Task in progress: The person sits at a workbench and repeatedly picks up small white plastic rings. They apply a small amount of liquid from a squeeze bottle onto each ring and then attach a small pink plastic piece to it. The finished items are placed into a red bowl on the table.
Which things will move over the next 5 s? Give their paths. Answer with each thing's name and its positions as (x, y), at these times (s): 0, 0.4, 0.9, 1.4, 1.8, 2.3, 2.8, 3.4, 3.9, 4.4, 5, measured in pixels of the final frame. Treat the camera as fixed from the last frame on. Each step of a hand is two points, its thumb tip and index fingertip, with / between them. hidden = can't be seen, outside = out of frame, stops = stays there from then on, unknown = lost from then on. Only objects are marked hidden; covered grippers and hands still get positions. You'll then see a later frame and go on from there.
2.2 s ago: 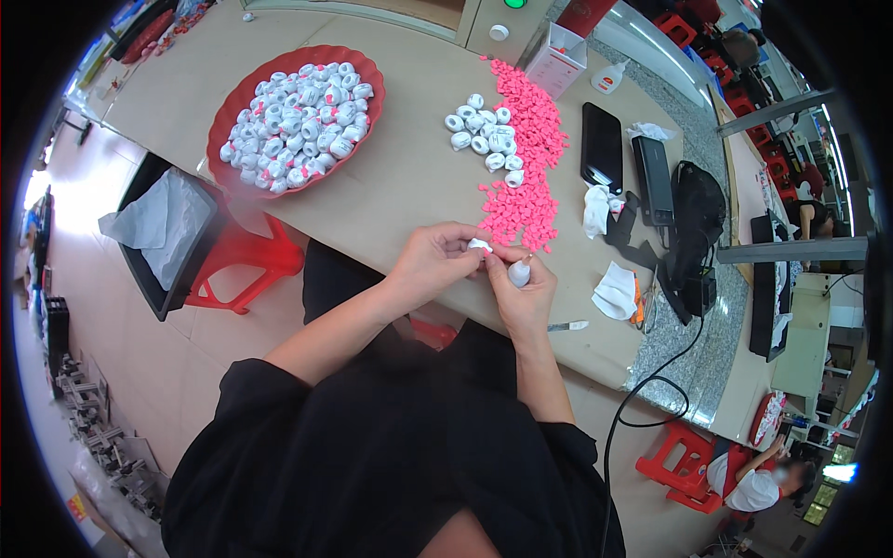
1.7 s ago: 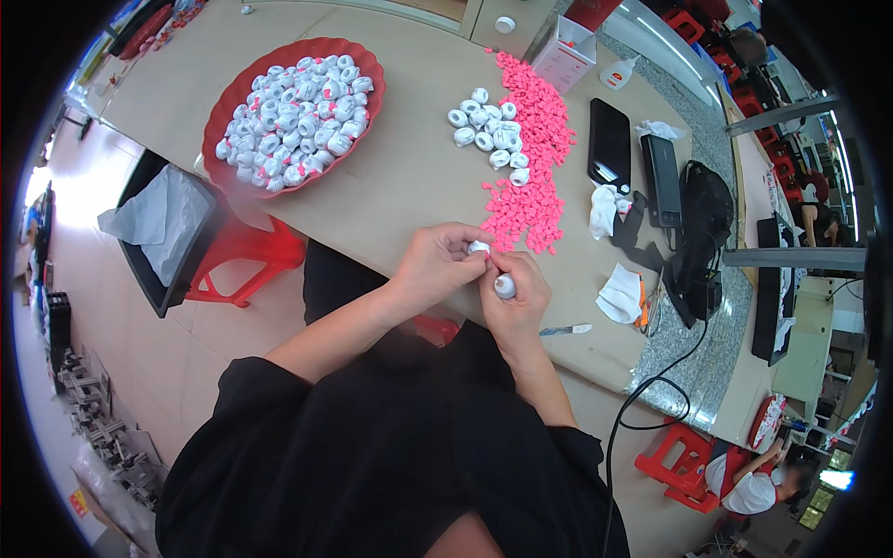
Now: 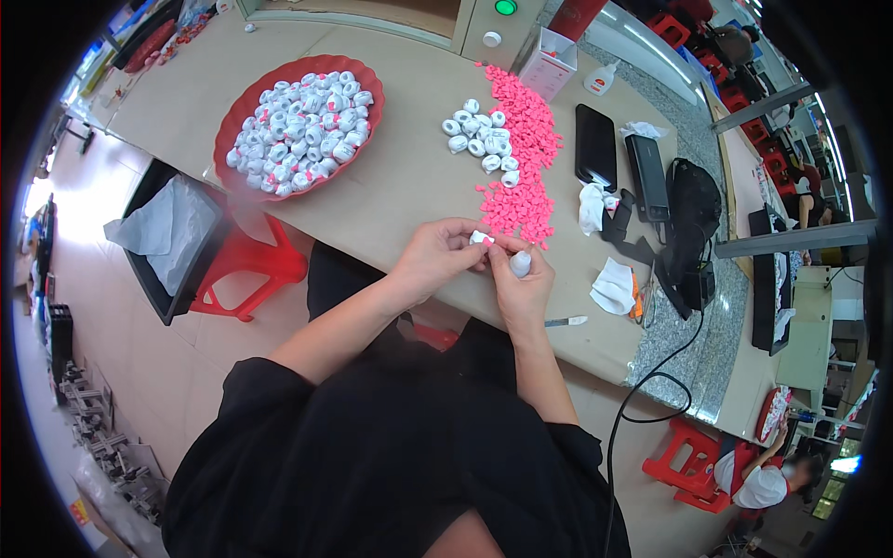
small squeeze bottle: (520, 264) (514, 267) (529, 264) (513, 274) (530, 259) (534, 249) (560, 245) (537, 263) (534, 263) stops
white plastic ring: (458, 144) (458, 144) (458, 144) (458, 144) (458, 144) (458, 159) (472, 231) stops
left hand: (485, 246)/(492, 233) (484, 247)/(490, 236) (481, 240)/(490, 236) (483, 246)/(488, 236) (355, 134)/(349, 113) (459, 166)/(462, 154) (478, 242)/(483, 221) stops
right hand: (494, 246)/(493, 239) (491, 252)/(492, 245) (498, 249)/(497, 244) (492, 255)/(492, 247) (506, 251)/(518, 241) (525, 252)/(532, 232) (563, 247)/(568, 234) (526, 265)/(544, 252) (523, 262)/(541, 251) unknown

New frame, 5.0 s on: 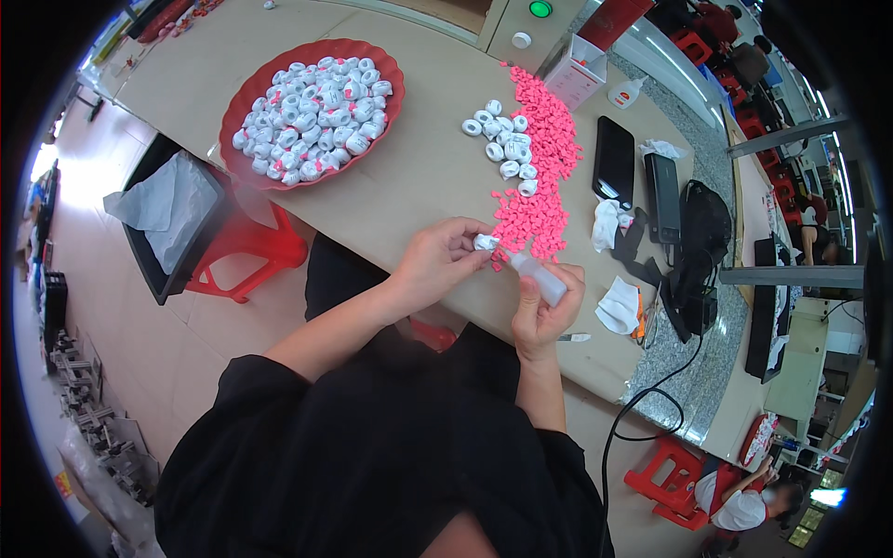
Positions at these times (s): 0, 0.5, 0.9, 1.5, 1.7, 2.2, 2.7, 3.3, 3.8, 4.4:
small squeeze bottle: (540, 278) (542, 279) (541, 279) (559, 281) (604, 275) (598, 269) (579, 271) (582, 271) (535, 277) (530, 273)
small pink plastic piece: hidden hidden hidden hidden hidden hidden (554, 261) (549, 264) (494, 259) (492, 258)
right hand: (524, 277)/(548, 266) (527, 277)/(551, 268) (526, 279)/(549, 268) (547, 278)/(568, 271) (591, 274)/(607, 260) (579, 270)/(587, 253) (565, 266)/(563, 256) (555, 266)/(560, 262) (499, 261)/(507, 255) (496, 256)/(500, 248)

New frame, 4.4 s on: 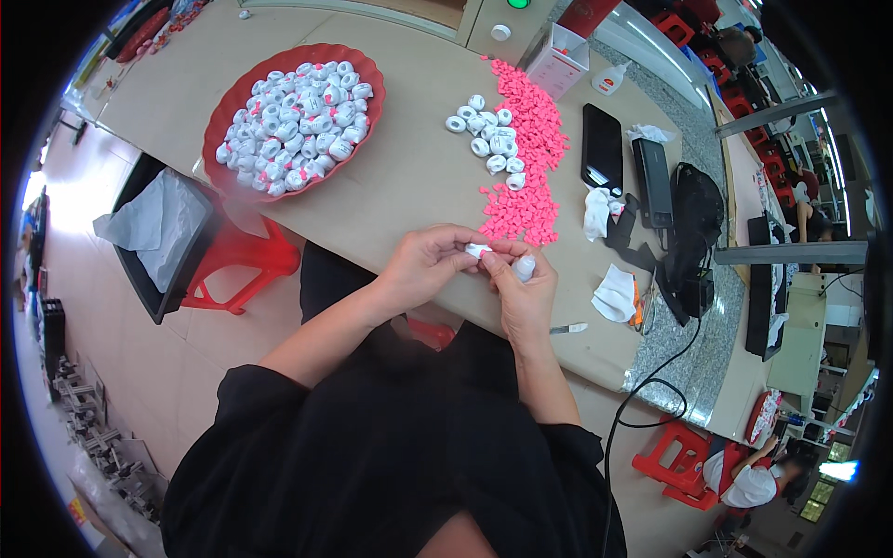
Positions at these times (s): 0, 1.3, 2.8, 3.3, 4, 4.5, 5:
small squeeze bottle: (523, 268) (513, 267) (549, 246) (533, 263) stops
white plastic ring: (480, 146) (480, 146) (457, 199) (467, 228) stops
left hand: (474, 258)/(486, 240) (476, 243)/(483, 232) (466, 209)/(462, 191) (468, 240)/(475, 217) stops
right hand: (489, 253)/(492, 244) (484, 250)/(485, 240) (549, 245)/(557, 230) (525, 261)/(539, 250) (518, 263)/(533, 251) stops

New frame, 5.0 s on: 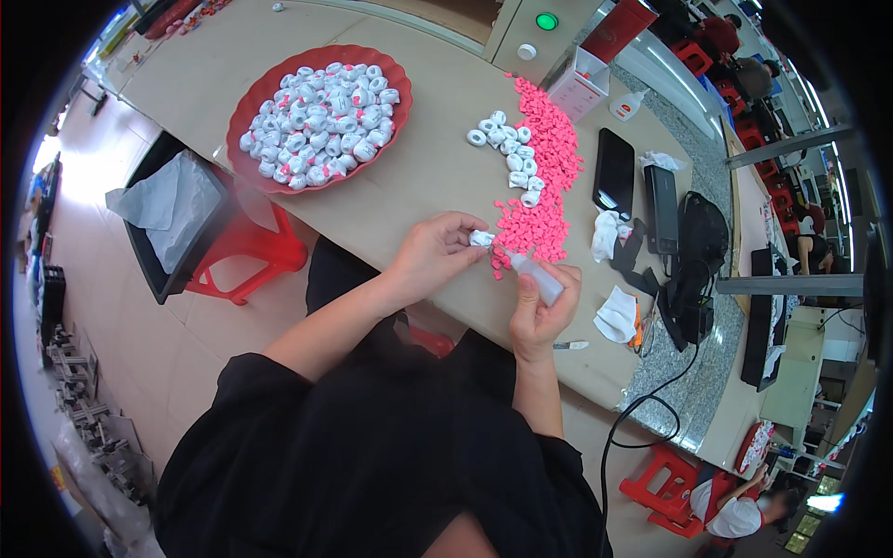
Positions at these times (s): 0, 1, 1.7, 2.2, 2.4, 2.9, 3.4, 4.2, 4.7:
small squeeze bottle: (537, 278) (592, 278) (552, 283) (561, 292) (547, 292) (538, 287) (545, 275) (531, 294) (512, 301)
white plastic ring: (481, 239) (478, 237) (481, 238) (495, 255) (499, 268) (494, 273) (506, 260) (499, 263) (495, 264)
small pink plastic piece: hidden hidden (535, 263) (524, 272) (505, 276) (503, 275) (502, 273) stops
left hand: (480, 253)/(483, 231) (475, 249)/(479, 229) (480, 252)/(484, 231) (492, 268)/(501, 247) (495, 279)/(507, 261) (490, 279)/(502, 265) (499, 268)/(505, 249) (494, 271)/(508, 251) (490, 272)/(502, 258)
right hand: (523, 275)/(545, 265) (578, 278)/(604, 265) (539, 272)/(550, 277) (527, 275)/(532, 274) (510, 279)/(517, 273) (504, 275)/(510, 267) (520, 249)/(524, 243) (504, 274)/(509, 259) (500, 279)/(507, 269)

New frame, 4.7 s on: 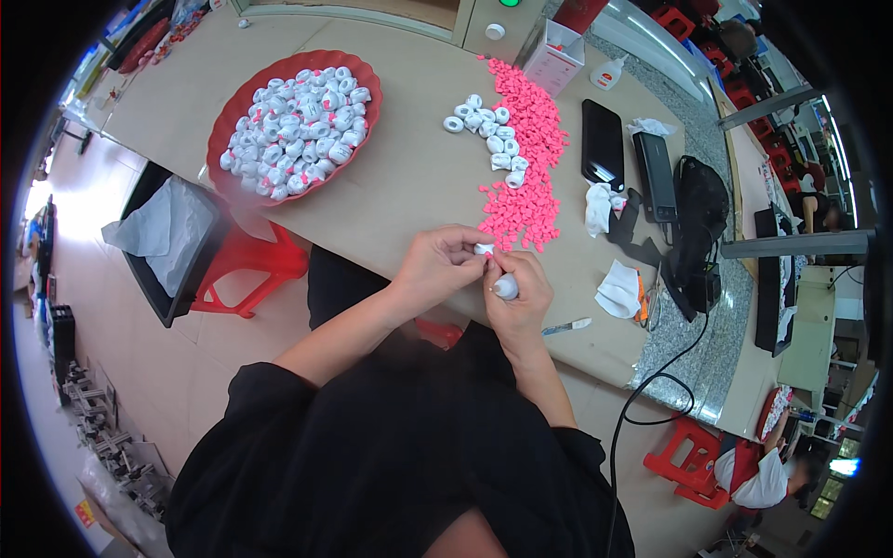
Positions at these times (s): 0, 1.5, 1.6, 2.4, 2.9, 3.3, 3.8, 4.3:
small squeeze bottle: (507, 286) (528, 272) (519, 275) (536, 258) (587, 242) (561, 251) (540, 266) (536, 266)
white plastic ring: (495, 144) (495, 144) (495, 144) (483, 190) (474, 222) (478, 232) stops
left hand: (482, 258)/(493, 243) (488, 246)/(493, 236) (486, 248)/(491, 237) (503, 169)/(513, 154) (478, 231)/(485, 214) (479, 243)/(483, 221) (474, 244)/(483, 221) unknown
right hand: (492, 264)/(498, 254) (499, 252)/(500, 244) (498, 254)/(500, 247) (538, 252)/(541, 237) (583, 245)/(597, 226) (559, 248)/(567, 236) (525, 267)/(546, 254) (525, 268)/(542, 254)

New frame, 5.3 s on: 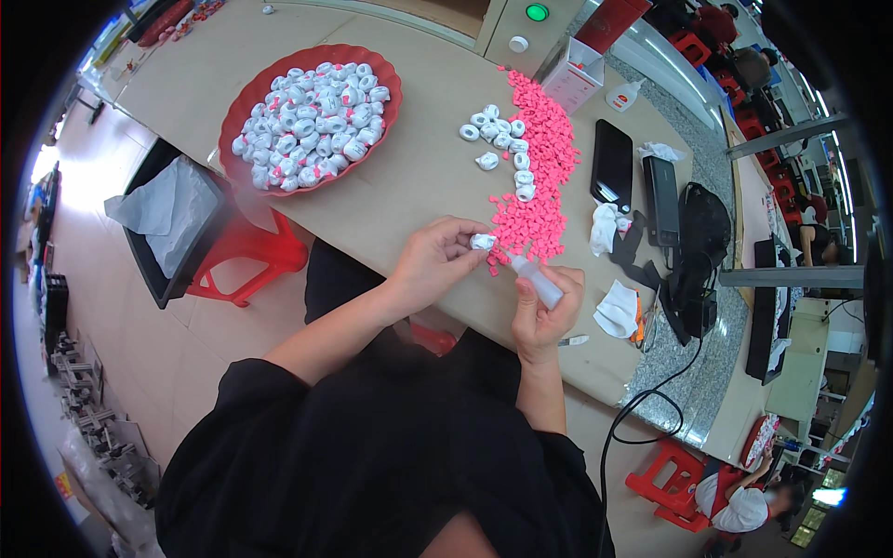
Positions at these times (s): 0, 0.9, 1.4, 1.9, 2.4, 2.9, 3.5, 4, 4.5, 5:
small squeeze bottle: (537, 280) (591, 272) (583, 279) (557, 281) (539, 278) (536, 274) (522, 284) (504, 290) (525, 278) (527, 280)
white plastic ring: (483, 241) (481, 241) (482, 243) (483, 245) (489, 254) (488, 259) (484, 249) stops
small pink plastic piece: hidden hidden hidden (537, 262) (496, 264) (494, 266) (489, 256) stops
left hand: (481, 255)/(488, 233) (479, 254)/(486, 231) (481, 257)/(489, 234) (480, 258)/(491, 235) (482, 264)/(497, 246) (481, 268)/(498, 253) (483, 255)/(495, 240) (479, 257)/(494, 243) (484, 251)/(494, 239) (489, 255)/(501, 249)
right hand: (517, 278)/(545, 268) (582, 275)/(595, 265) (569, 278)/(585, 269) (544, 270)/(550, 265) (499, 267)/(509, 259) (497, 267)/(506, 261) (492, 263)/(497, 250) (489, 267)/(497, 259) (498, 257)/(498, 249) (496, 262)/(497, 254)

